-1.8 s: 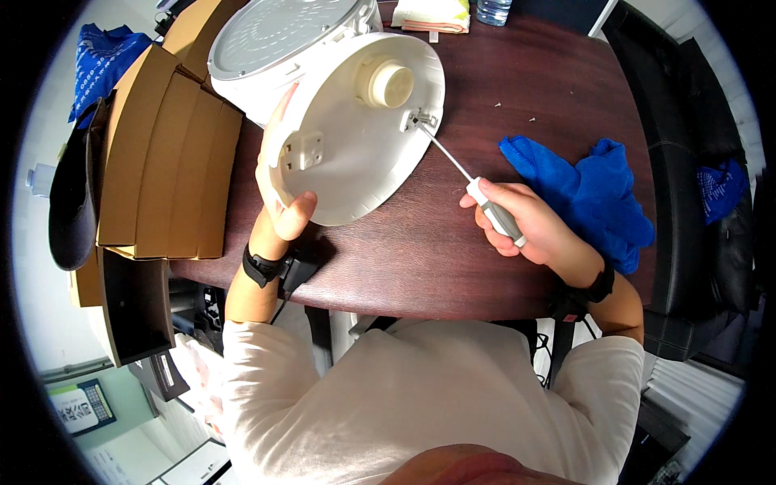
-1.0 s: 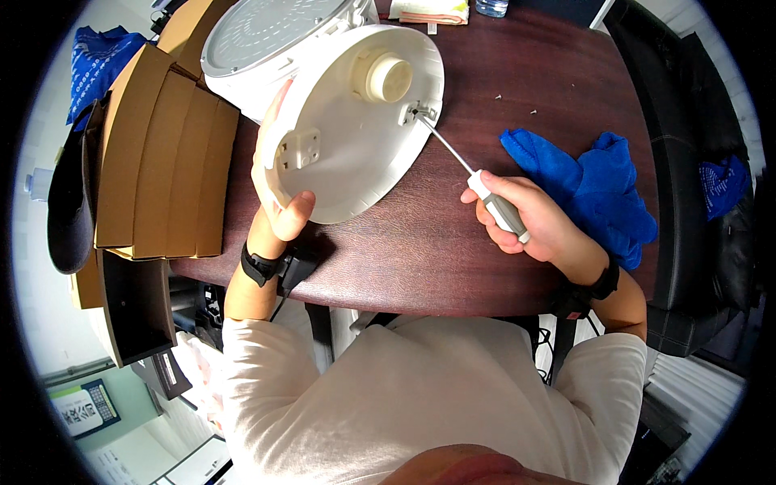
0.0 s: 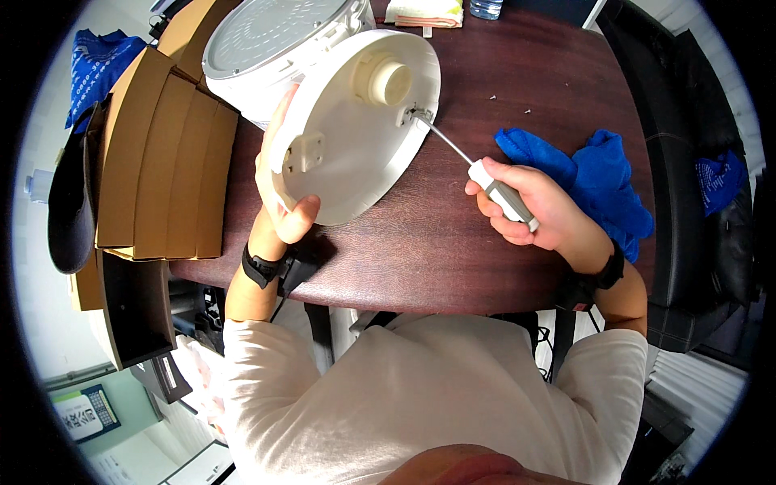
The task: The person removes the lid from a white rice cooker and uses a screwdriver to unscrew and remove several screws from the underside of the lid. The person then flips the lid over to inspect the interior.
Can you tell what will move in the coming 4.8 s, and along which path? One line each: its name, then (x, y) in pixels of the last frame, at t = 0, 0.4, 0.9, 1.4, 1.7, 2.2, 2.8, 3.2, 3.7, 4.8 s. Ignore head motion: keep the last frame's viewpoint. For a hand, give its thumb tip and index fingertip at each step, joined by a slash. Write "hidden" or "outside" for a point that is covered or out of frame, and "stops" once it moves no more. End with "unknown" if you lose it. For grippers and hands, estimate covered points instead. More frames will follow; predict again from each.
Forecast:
gray and white screwdriver: (479, 171) (479, 176) (474, 177) (473, 179) (472, 178) (453, 180) (485, 128) (475, 161) (428, 112) (422, 106)
left hand: (315, 195)/(290, 97) (315, 200)/(291, 100) (314, 199)/(292, 100) (313, 201)/(292, 101) (315, 202)/(293, 101) (328, 208)/(295, 99) (317, 195)/(289, 104) unknown
right hand: (489, 159)/(473, 193) (488, 163)/(472, 197) (484, 166)/(468, 201) (484, 168)/(468, 202) (484, 168)/(467, 201) (454, 171)/(444, 201) (492, 145)/(494, 123) (479, 164)/(470, 180) (403, 113)/(414, 115) (399, 112)/(407, 105)

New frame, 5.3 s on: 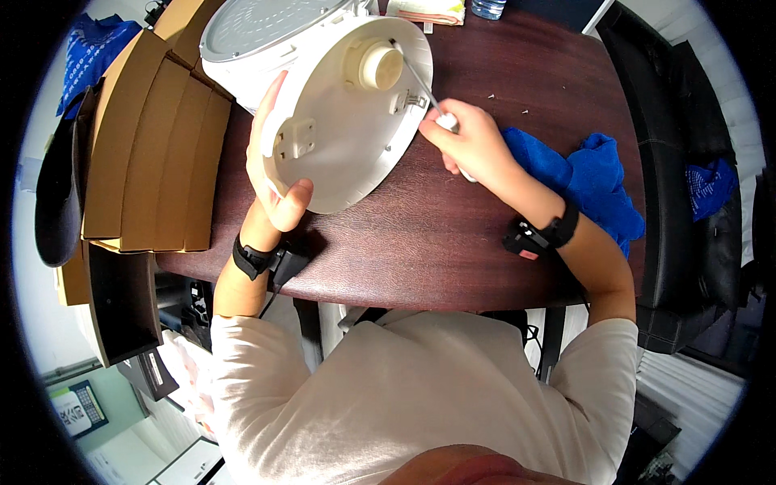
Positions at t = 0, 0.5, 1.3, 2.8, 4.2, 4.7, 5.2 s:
gray and white screwdriver: (441, 114) (461, 176) (525, 146) (466, 158) (480, 133) (482, 129) (473, 137)
small metal screw: (393, 42) (387, 147) (459, 119) (447, 126) stops
left hand: (310, 179)/(278, 84) (311, 180)/(284, 77) (312, 181)/(286, 77) (309, 183)/(285, 77) (308, 181)/(292, 71) stops
right hand: (421, 128)/(429, 131) (451, 182)/(463, 175) (519, 155)/(529, 143) (457, 170)/(467, 155) (474, 150)/(488, 126) (474, 146)/(496, 129) (474, 146)/(489, 128)

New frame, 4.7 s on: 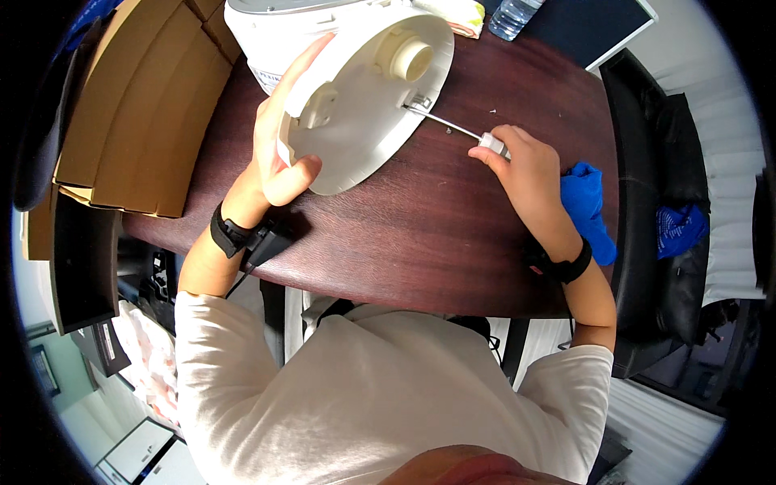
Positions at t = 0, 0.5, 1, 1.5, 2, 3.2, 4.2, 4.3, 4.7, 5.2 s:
gray and white screwdriver: (481, 139) (474, 145) (464, 176) (456, 175) (458, 174) (456, 176) (472, 153) (470, 163) (458, 172) (457, 175)
right hand: (471, 154)/(494, 142) (473, 154)/(490, 140) (472, 159)/(457, 194) (463, 159)/(449, 192) (466, 157)/(449, 192) (465, 159)/(447, 192) (472, 157)/(477, 155) (473, 159)/(466, 175) (464, 160)/(450, 187) (462, 160)/(447, 189)

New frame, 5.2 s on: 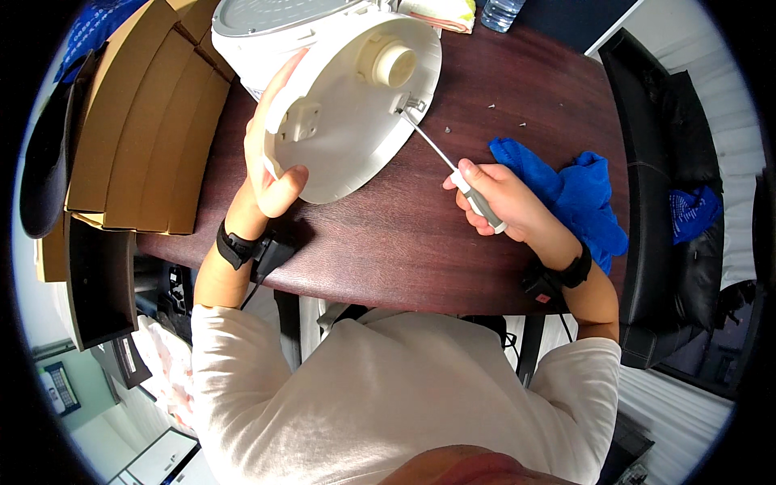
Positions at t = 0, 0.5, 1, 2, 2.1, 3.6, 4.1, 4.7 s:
gray and white screwdriver: (457, 175) (467, 151) (463, 166) (455, 168) (455, 169) (454, 169) (451, 168) (465, 146)
left hand: (302, 171)/(302, 58) (305, 168)/(302, 52) (302, 164)/(289, 64) (303, 161)/(288, 66) (303, 161)/(287, 68) (306, 173)/(290, 60) (306, 170)/(290, 60) (309, 170)/(298, 53)
right hand: (461, 160)/(449, 189) (458, 164)/(476, 156) (468, 154)/(455, 178) (460, 163)/(450, 184) (460, 163)/(450, 184) (458, 162)/(443, 180) (454, 168)/(442, 182) (460, 161)/(475, 147)

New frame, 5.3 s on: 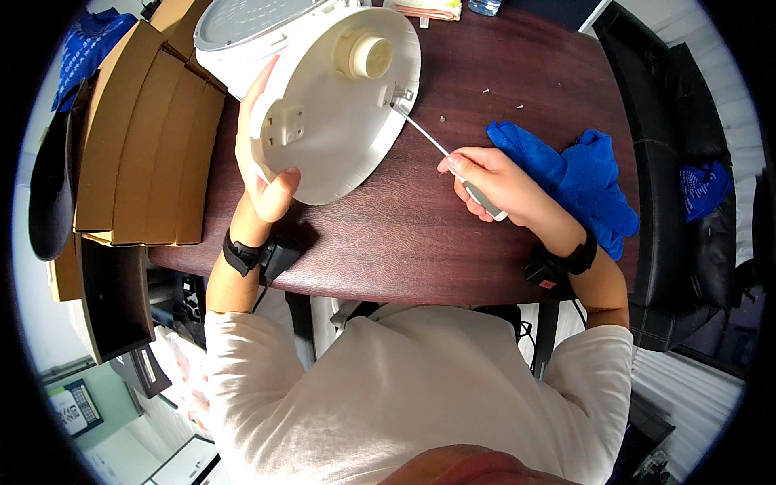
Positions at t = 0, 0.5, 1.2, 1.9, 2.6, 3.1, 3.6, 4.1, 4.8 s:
gray and white screwdriver: (451, 161) (446, 160) (448, 159) (463, 124) (450, 157) (449, 158) (447, 158) (450, 153) (461, 148)
right hand: (452, 158)/(441, 174) (447, 157)/(436, 175) (447, 160)/(438, 174) (460, 140)/(473, 125) (449, 156)/(447, 176) (448, 160)/(441, 175) (447, 162)/(442, 176) (441, 161)/(457, 176) (467, 163)/(458, 148)

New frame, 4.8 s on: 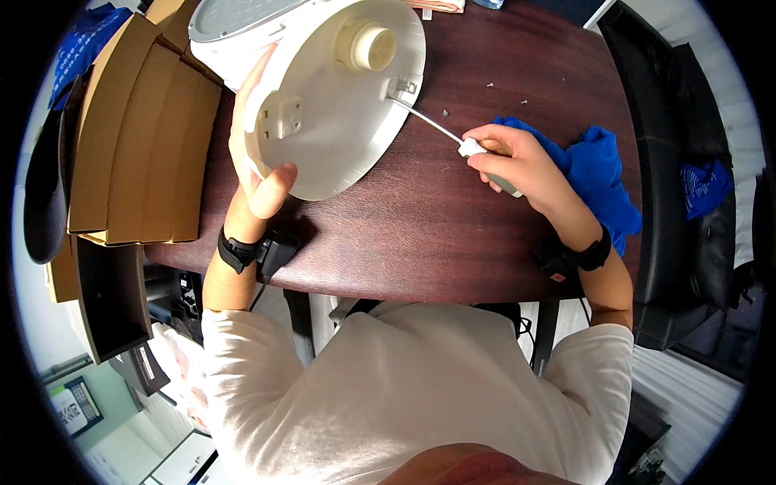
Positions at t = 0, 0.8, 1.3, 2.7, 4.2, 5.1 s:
gray and white screwdriver: (464, 144) (458, 114) (466, 145) (456, 155) (466, 137) (477, 178)
left hand: (292, 168)/(266, 62) (291, 167)/(272, 57) (285, 162)/(268, 79) (282, 162)/(262, 75) (281, 154)/(261, 78) (267, 161)/(249, 99)
right hand: (471, 159)/(462, 144) (482, 134)/(476, 121) (478, 144)/(465, 153) (470, 149)/(461, 166) (465, 148)/(482, 139) (491, 170)/(488, 198)

